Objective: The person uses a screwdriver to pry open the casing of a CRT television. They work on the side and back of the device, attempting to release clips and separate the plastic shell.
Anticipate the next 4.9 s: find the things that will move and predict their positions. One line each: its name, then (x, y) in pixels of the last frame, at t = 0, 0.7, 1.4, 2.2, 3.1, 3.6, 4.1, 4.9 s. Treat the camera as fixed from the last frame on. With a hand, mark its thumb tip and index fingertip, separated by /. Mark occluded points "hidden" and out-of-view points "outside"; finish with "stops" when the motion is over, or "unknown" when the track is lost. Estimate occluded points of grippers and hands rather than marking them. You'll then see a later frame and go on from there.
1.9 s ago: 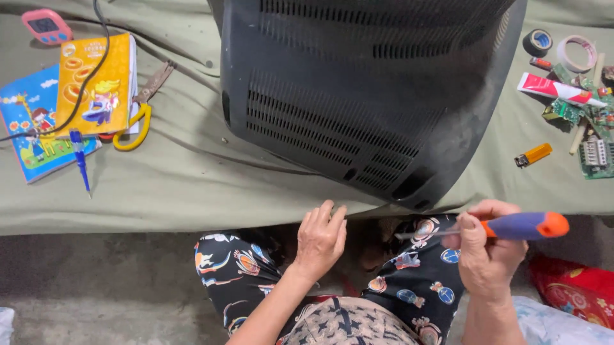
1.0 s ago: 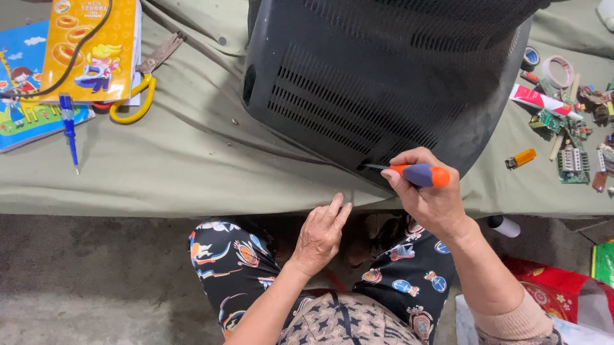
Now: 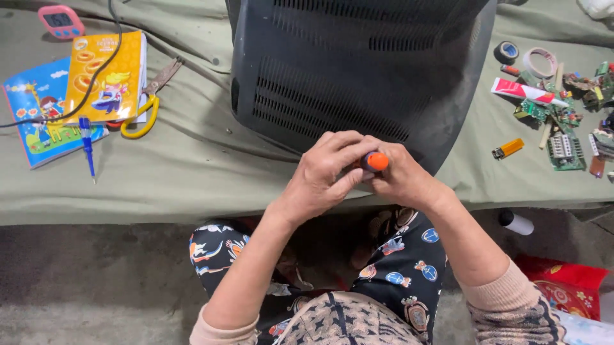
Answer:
orange and blue screwdriver: (370, 163) (367, 147) (398, 137) (386, 126) (388, 130) (391, 138) (380, 137) (417, 144)
left hand: (369, 171)/(376, 143) (391, 152)/(381, 137) (406, 147)/(396, 121) (373, 143)/(383, 146) (389, 142)/(384, 132) (388, 150)/(393, 132) (369, 150)/(362, 130) (342, 179)/(348, 159)
right hand: (364, 174)/(355, 169) (363, 154)/(364, 146) (389, 147)/(384, 132) (377, 132)/(401, 130) (396, 126)/(396, 115) (395, 135)/(386, 116) (390, 135)/(386, 112) (439, 151)/(445, 126)

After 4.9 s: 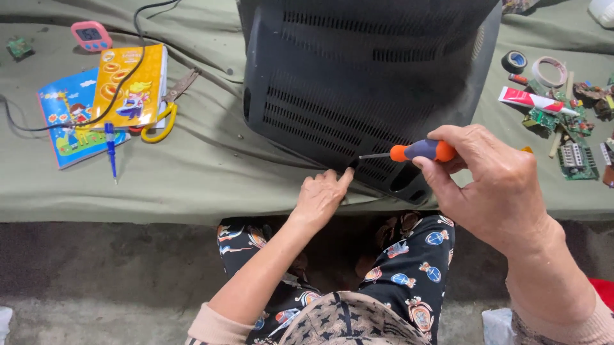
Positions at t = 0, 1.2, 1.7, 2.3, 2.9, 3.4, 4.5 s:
orange and blue screwdriver: (408, 152) (357, 108) (276, 99) (308, 83) (311, 92) (293, 87) (298, 77)
left hand: (339, 187)/(345, 167) (247, 125)/(251, 115) (260, 133)/(259, 121) (263, 135)/(258, 115) (260, 124)/(258, 109) (253, 141)/(246, 126) (259, 141)/(250, 121)
right hand: (428, 159)/(433, 136) (380, 113)/(390, 83) (292, 107)/(285, 74) (325, 92)/(320, 49) (327, 100)/(327, 57) (308, 97)/(308, 54) (309, 68)/(313, 39)

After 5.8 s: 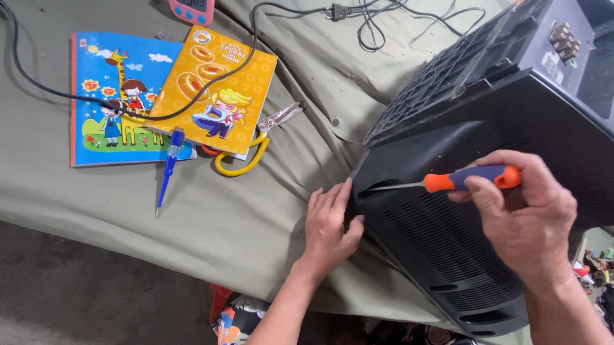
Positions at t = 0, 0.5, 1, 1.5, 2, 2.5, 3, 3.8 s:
orange and blue screwdriver: (449, 181) (443, 192) (492, 211) outside outside outside (532, 323) (528, 317)
left hand: (357, 218)/(349, 181) (363, 213)/(355, 171) (367, 206)/(355, 169) (404, 229)/(421, 212) (444, 288)/(456, 284) (439, 309)/(448, 302) (489, 321)/(506, 310) (495, 315)/(515, 319)
right hand: (468, 182)/(485, 162) (439, 195)/(452, 176) (497, 200)/(505, 187) outside outside/(546, 340) outside/(549, 338) (551, 340)/(555, 332) (545, 324)/(546, 314)

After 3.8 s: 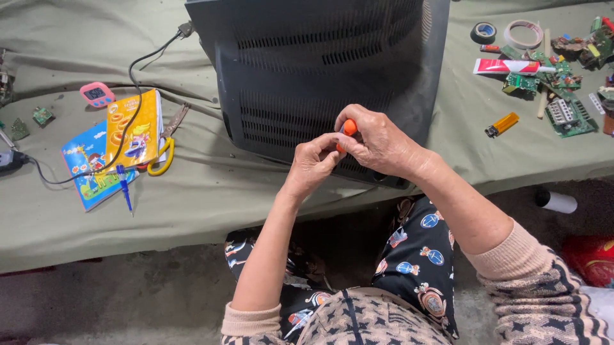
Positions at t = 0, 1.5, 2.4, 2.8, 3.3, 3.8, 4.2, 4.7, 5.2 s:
orange and blue screwdriver: (344, 140) (335, 131) (337, 131) (337, 129) (337, 135) stops
left hand: (339, 155)/(347, 148) (345, 144)/(342, 131) (349, 144)/(343, 132) (345, 142)/(341, 133) (351, 146)/(341, 132) (349, 144)/(341, 137) (344, 146)/(345, 137) (348, 147)/(343, 138) (346, 147)/(342, 150)
right hand: (336, 137)/(343, 129) (343, 130)/(329, 111) (336, 122)/(338, 115) (331, 132)/(330, 105) (341, 136)/(326, 126) (339, 136)/(327, 120) (337, 133)/(327, 115) (335, 139)/(330, 119) (330, 142)/(324, 122)

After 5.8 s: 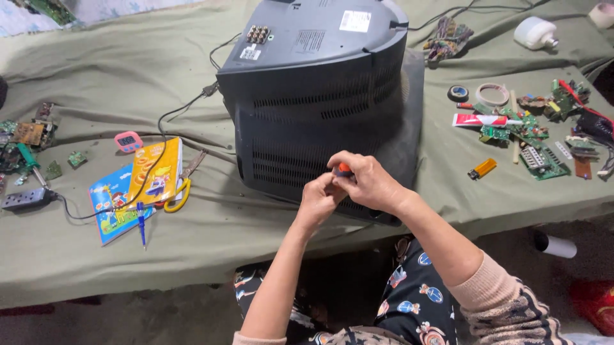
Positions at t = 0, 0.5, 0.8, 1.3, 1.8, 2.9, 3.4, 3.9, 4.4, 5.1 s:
orange and blue screwdriver: (341, 173) (346, 182) (348, 182) (344, 177) (343, 182) (422, 177) (447, 184) (484, 171) (493, 231) (492, 240)
left hand: (350, 189)/(349, 187) (355, 190)/(352, 187) (352, 193)/(350, 190) (349, 190)/(348, 185) (351, 192)/(347, 189) (323, 210)/(326, 197) (323, 211)/(329, 200) (343, 208)/(350, 195) (377, 235)/(381, 208) (375, 238)/(380, 212)
right hand: (337, 184)/(329, 168) (346, 184)/(343, 177) (342, 188)/(343, 179) (341, 186)/(341, 175) (349, 187)/(342, 181) (436, 193)/(428, 177) (465, 200)/(458, 183) (499, 186)/(508, 172) (506, 244)/(510, 235) (507, 254)/(512, 245)

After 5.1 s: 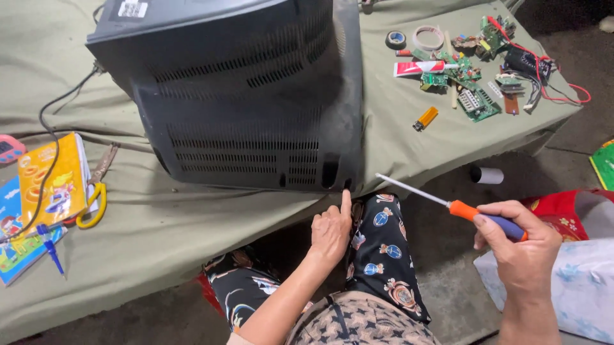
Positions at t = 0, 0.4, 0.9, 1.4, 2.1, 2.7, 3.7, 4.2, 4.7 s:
orange and blue screwdriver: (462, 210) (467, 181) outside outside outside outside (378, 121) (390, 144) (382, 166)
black CRT television: (245, 75) (245, 75) (245, 75) (245, 75) (245, 75) (245, 75) (245, 75) (249, 75) (248, 56)
left hand: (340, 218)/(342, 190) (321, 197)/(317, 174) (227, 58)/(197, 23) (213, 50)/(197, 25) (211, 55)/(194, 30) (205, 55)/(187, 29) (150, 159)/(157, 147) (162, 125)/(185, 123) (148, 130)/(156, 119)
right hand: (478, 222)/(483, 213) (494, 189)/(511, 166) outside outside outside outside (370, 82)/(369, 88) (373, 125)/(388, 110) (381, 129)/(369, 141)

